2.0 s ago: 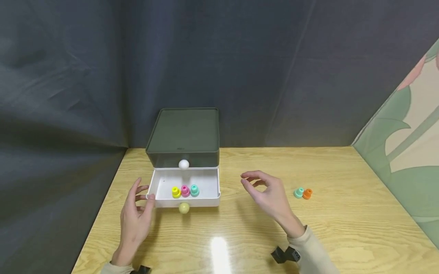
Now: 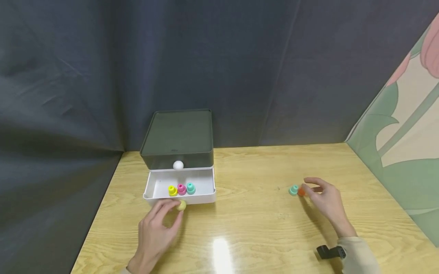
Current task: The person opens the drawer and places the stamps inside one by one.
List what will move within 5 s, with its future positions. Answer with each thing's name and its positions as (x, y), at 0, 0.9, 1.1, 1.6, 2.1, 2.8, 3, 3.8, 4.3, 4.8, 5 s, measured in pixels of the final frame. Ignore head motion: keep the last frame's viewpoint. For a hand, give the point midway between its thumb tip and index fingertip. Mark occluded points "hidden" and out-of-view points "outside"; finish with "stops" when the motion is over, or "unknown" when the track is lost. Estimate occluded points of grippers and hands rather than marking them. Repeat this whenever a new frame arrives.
white drawer with yellow-green knob: (180, 187) (181, 181) (181, 180) (182, 176) stops
yellow-green drawer with dark knob: hidden (189, 188) (189, 188) (189, 188) (189, 188) (185, 186) (185, 187) (183, 191) (183, 195) stops
orange stamp: (302, 191) (302, 191) (302, 191) (302, 191) (302, 191) (302, 191) (302, 191) (302, 189) (297, 183) (278, 179) (271, 180)
left hand: (185, 209) (186, 193) (186, 191) (188, 184) (188, 181) (190, 191) (190, 193) (191, 201) (190, 208) (190, 215) (190, 215)
right hand: (308, 183) (307, 188) (307, 189) (307, 189) (307, 189) (307, 189) (307, 189) (309, 185) (305, 181) (286, 178) (278, 178)

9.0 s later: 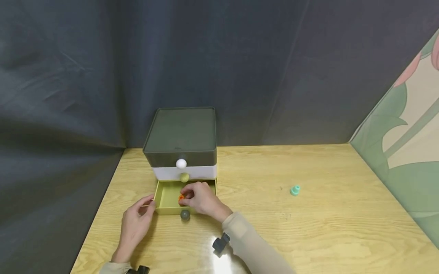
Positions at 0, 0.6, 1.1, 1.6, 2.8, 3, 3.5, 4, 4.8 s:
right hand: (185, 199) (185, 199) (185, 197) (196, 192) (241, 188) (250, 187) (275, 184) (297, 183) (299, 187)

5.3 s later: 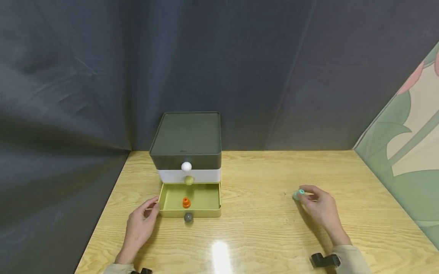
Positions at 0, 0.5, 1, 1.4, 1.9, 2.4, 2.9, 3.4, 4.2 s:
teal stamp: (298, 194) (293, 192) (280, 190) (270, 189) (252, 189) (234, 190) (218, 193) (207, 195) (199, 198)
right hand: (303, 191) (300, 191) (286, 190) (275, 187) (257, 187) (238, 189) (223, 191) (211, 193) (201, 197)

